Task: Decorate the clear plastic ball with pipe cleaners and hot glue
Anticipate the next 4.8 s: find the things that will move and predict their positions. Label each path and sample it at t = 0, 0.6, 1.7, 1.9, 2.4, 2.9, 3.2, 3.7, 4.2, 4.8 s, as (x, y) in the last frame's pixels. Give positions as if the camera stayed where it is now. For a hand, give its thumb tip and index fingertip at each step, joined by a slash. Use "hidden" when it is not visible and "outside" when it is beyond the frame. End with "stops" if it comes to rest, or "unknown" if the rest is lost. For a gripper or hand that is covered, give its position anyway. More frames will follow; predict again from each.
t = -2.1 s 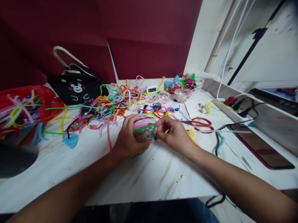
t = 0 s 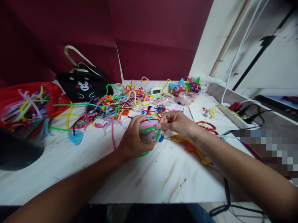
clear plastic ball decorated with pipe cleaners: (150, 132) (150, 131) (149, 133) (148, 133) (148, 131) (148, 131) (148, 130) (150, 128) (153, 126) (155, 125)
green pipe cleaner: (159, 134) (159, 133) (160, 135) (159, 135) (159, 132) (160, 132) (161, 131) (164, 130) (168, 127) (170, 126)
left hand: (153, 140)/(148, 117) (153, 140)/(148, 116) (145, 125)/(150, 117) (146, 125)/(150, 117) (144, 124)/(148, 116) (144, 124)/(149, 115) (142, 122)/(148, 114) (144, 122)/(147, 112) (151, 118)/(152, 110) (154, 119)/(161, 110)
right hand: (154, 129)/(162, 126) (156, 126)/(153, 118) (156, 126)/(153, 117) (155, 127)/(152, 118) (154, 125)/(152, 115) (154, 124)/(155, 119) (155, 123)/(156, 118) (158, 121)/(158, 115) (163, 120)/(164, 113) (165, 119)/(165, 113)

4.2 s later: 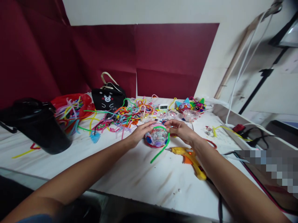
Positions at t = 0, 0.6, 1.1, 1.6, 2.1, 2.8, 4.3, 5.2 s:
left hand: (155, 127)/(157, 121) (157, 129)/(164, 122) (156, 131)/(165, 127) (157, 130)/(166, 127) (156, 130)/(163, 127) (154, 127)/(159, 120) stops

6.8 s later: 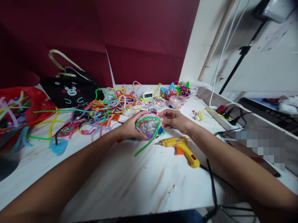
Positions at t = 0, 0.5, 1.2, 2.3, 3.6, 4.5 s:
green pipe cleaner: (159, 126) (157, 127) (150, 126) (152, 122) (154, 126) (156, 128)
left hand: (148, 140)/(150, 113) (145, 141)/(149, 114) (144, 140)/(149, 113) (145, 138)/(148, 113) (145, 122)/(149, 115) (156, 117)/(151, 114)
right hand: (157, 122)/(160, 117) (157, 119)/(159, 118) (162, 134)/(162, 130) (163, 113)/(161, 113) (158, 120)/(159, 120) (159, 120)/(160, 122)

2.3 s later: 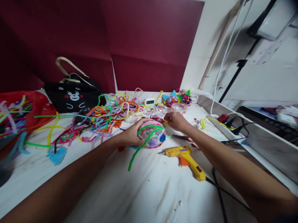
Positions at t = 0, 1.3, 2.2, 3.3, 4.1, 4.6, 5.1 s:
green pipe cleaner: (156, 131) (158, 134) (161, 137) (158, 138) (157, 137) (156, 136) (154, 135)
yellow hot glue gun: (183, 155) (183, 155) (183, 155) (183, 154) (189, 148) (207, 126) (194, 134)
left hand: (150, 147)/(152, 121) (150, 130)/(153, 123) (160, 125)/(155, 122) (159, 129)/(162, 125) (159, 129)/(160, 129) stops
right hand: (166, 121)/(164, 121) (163, 129)/(163, 129) (164, 129)/(164, 130) (186, 162)/(192, 164) (197, 159)/(195, 158) (203, 140)/(205, 136) (190, 145)/(193, 138)

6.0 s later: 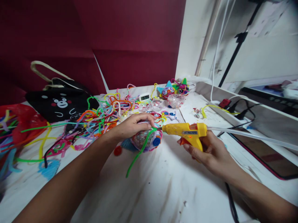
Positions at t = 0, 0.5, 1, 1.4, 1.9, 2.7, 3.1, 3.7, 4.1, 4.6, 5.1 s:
right hand: (184, 145)/(188, 135) (183, 145)/(187, 137) (183, 144)/(188, 138) (183, 145)/(187, 138) (185, 144)/(186, 139) (182, 142)/(185, 138) (182, 142)/(184, 135) (181, 141)/(183, 135) (182, 142)/(183, 137) (180, 139)/(185, 139) (180, 138)/(184, 135)

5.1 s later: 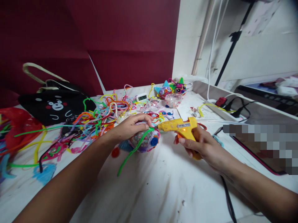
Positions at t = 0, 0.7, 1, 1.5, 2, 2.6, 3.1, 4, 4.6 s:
green pipe cleaner: (144, 135) (145, 135) (145, 135) (146, 135) (146, 135) (149, 136) (150, 136) (154, 137) (154, 135)
yellow hot glue gun: (183, 128) (184, 129) (185, 129) (185, 129) (192, 126) (179, 158) stops
left hand: (150, 127)/(150, 128) (149, 127)/(150, 128) (150, 127)/(151, 128) (149, 128)/(151, 128) (149, 128)/(151, 128) (151, 128)/(152, 128) (151, 128)/(153, 129) (152, 128)/(154, 121) (143, 130)/(150, 116)
right hand: (177, 138)/(181, 134) (178, 140)/(183, 136) (178, 140)/(182, 134) (179, 141)/(183, 135) (187, 139)/(190, 139) (181, 148)/(182, 146) (154, 131)/(159, 131) (157, 129)/(157, 130) (157, 128)/(157, 130)

